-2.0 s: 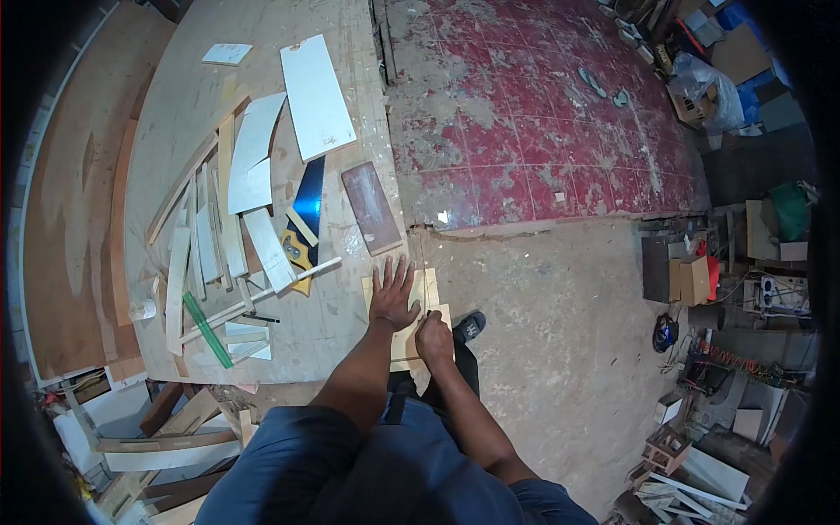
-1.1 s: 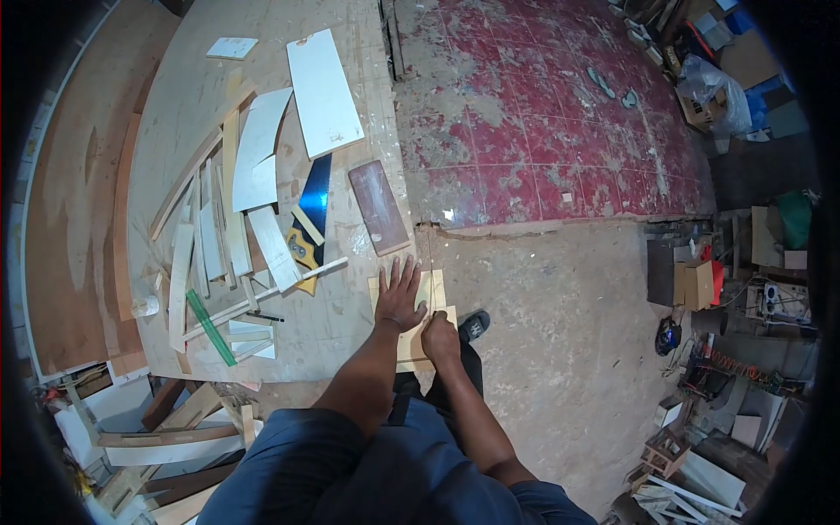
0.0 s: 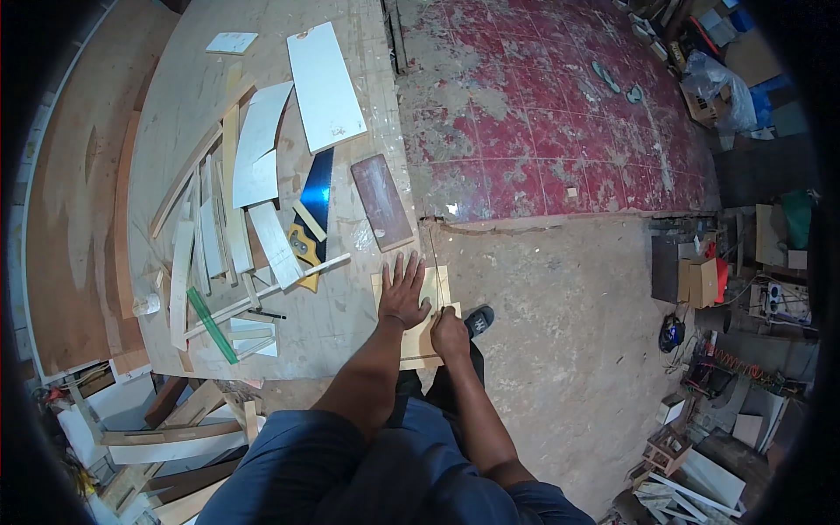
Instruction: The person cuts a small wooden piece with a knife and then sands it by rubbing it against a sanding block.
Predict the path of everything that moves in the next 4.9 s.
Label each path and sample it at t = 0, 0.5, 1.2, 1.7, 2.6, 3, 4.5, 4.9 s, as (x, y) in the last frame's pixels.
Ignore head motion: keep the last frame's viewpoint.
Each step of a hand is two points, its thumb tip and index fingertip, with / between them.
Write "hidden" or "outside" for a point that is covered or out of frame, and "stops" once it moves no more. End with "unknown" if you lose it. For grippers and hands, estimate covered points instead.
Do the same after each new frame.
thin saw knife with black handle: (438, 282) (436, 279) (433, 279) (435, 269) (437, 262) (436, 265) (436, 277) (435, 276)
right hand: (439, 311)/(446, 317) (435, 310)/(443, 314) (427, 307)/(441, 310) (427, 298)/(442, 299) (426, 298)/(440, 296) (425, 297)/(440, 299) (422, 312)/(441, 309) (428, 305)/(440, 308)

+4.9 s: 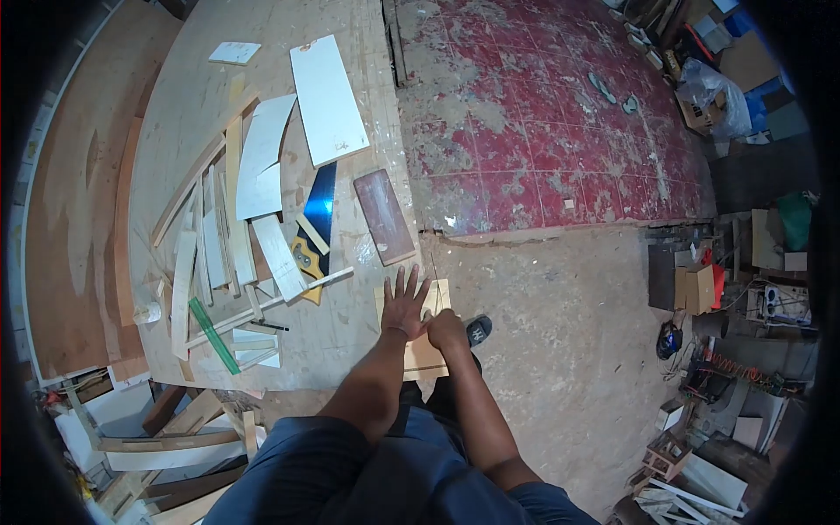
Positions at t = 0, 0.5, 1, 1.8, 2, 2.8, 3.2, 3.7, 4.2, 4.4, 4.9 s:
thin saw knife with black handle: (437, 289) (434, 276) (439, 289) (437, 287) (440, 298) (440, 296) (439, 297) (431, 302) (437, 290) (442, 311) (436, 287)
right hand: (430, 317)/(442, 321) (425, 310)/(439, 315) (432, 318)/(440, 322) (436, 320)/(441, 323) (440, 330)/(446, 331) (439, 328)/(445, 330) (436, 329)/(442, 330) (421, 328)/(427, 323) (440, 320)/(446, 325) (443, 335)/(447, 340) (430, 318)/(439, 325)

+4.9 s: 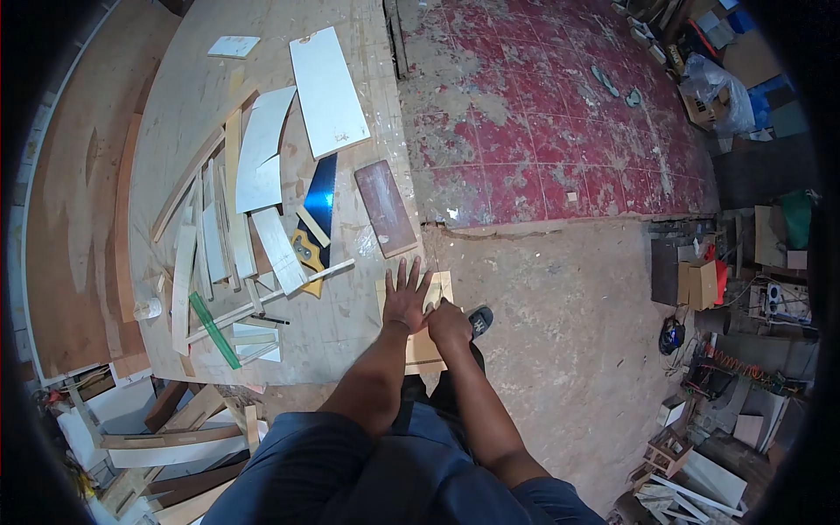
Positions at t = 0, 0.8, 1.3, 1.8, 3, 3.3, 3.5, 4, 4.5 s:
thin saw knife with black handle: (438, 280) (440, 279) (446, 306) (441, 287) (444, 293) (440, 288) (446, 312) (442, 290) (446, 312)
right hand: (432, 311)/(441, 317) (434, 307)/(443, 312) (448, 332)/(450, 333) (443, 318)/(444, 321) (444, 322)/(446, 322) (442, 320)/(447, 321) (445, 338)/(449, 340) (440, 319)/(442, 324) (447, 343)/(448, 341)

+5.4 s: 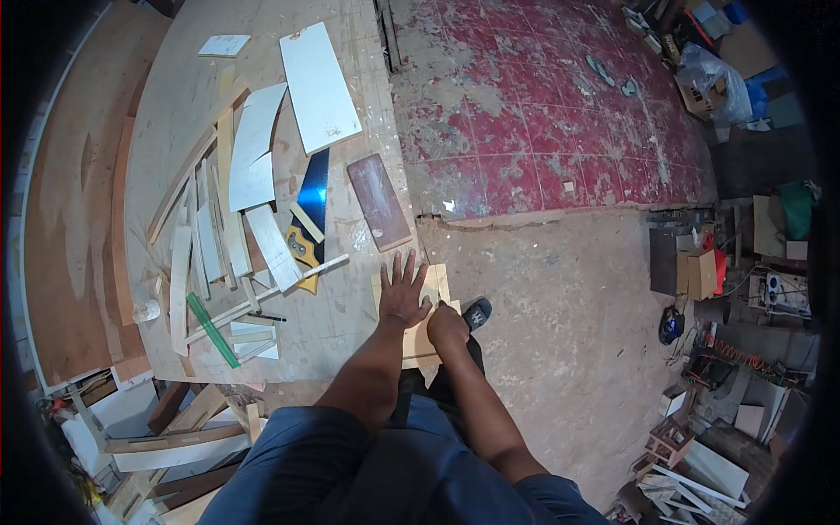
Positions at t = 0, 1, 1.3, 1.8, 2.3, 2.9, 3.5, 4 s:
thin saw knife with black handle: (436, 283) (439, 294) (442, 304) (438, 290) (442, 307) stops
right hand: (437, 315)/(441, 318) (440, 323)/(442, 324) stops

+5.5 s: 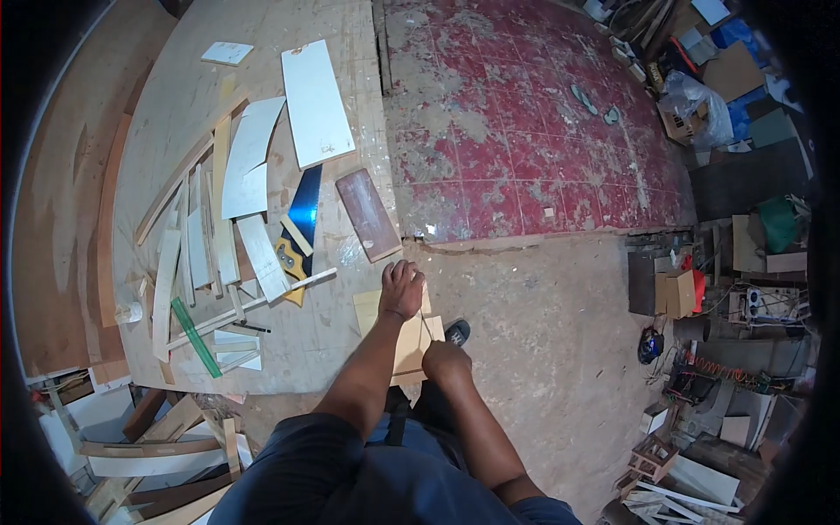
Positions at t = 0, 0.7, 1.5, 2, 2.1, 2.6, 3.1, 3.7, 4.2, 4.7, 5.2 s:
thin saw knife with black handle: (428, 331) (514, 324) (427, 274) (259, 219) (264, 238) (205, 303) (208, 318) stops
pale yellow wooden board: (398, 336) (405, 344) (370, 302) (223, 231) stops
small wooden piece: hidden (421, 305) (306, 374) (259, 399) (255, 395) (241, 384) (240, 391) (290, 364) (470, 317) (539, 304) (425, 274)
reddish-brown sanding block: (367, 215) (367, 215) (367, 215) (367, 215) (367, 215) (367, 215) (367, 215) (367, 215) (365, 211) (362, 219) (373, 269)
left hand: (421, 284)/(420, 278) (411, 294)/(409, 287) (285, 402)/(290, 397) (245, 388)/(246, 386) (242, 385)/(245, 382) (235, 373)/(239, 372) (233, 380)/(242, 373) (281, 358)/(282, 349) (394, 247)/(359, 233) (390, 244)/(352, 234) (386, 300)/(380, 275)
right hand: (433, 359)/(434, 359) (520, 370)/(521, 370) (411, 332)/(417, 329) (256, 273)/(252, 272) (267, 292)/(262, 289) (228, 340)/(225, 326) (254, 333)/(253, 329) (295, 369)/(294, 366) (476, 311)/(481, 309) (550, 299)/(540, 280) (435, 290)/(430, 266)

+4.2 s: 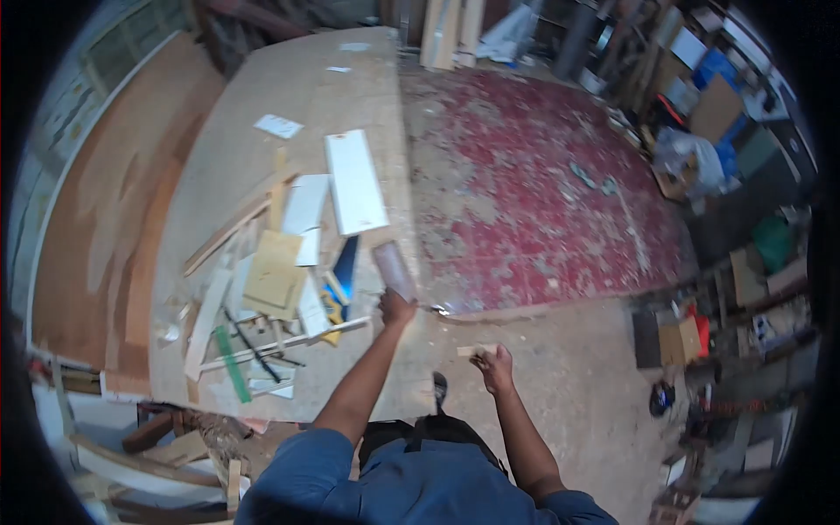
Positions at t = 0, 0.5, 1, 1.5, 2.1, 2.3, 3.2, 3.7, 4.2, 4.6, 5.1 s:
small wooden piece: (476, 350) (528, 333) (441, 304) (383, 314) (413, 337) (415, 338) (427, 330) (411, 366) (421, 306) (421, 322) (482, 248)
reddish-brown sanding block: (394, 273) (391, 280) (402, 308) (380, 303) (401, 317) (401, 320) (405, 326) (390, 312) (408, 324) (405, 313) (388, 317)
left hand: (416, 302)/(389, 290) (413, 300)/(383, 291) (412, 328)/(408, 312) (355, 316)/(387, 302) (376, 320)/(409, 312) (379, 322)/(412, 315) (385, 327)/(419, 320) (373, 316)/(408, 309) (387, 324)/(427, 326) (379, 316)/(416, 313) (365, 322)/(403, 318)
right hand: (481, 346)/(485, 344) (536, 328)/(528, 315) (448, 316)/(445, 299) (396, 357)/(384, 316) (435, 363)/(412, 334) (434, 362)/(417, 332) (437, 356)/(429, 329) (426, 376)/(419, 350) (429, 339)/(425, 306) (428, 347)/(423, 314) (521, 246)/(473, 227)

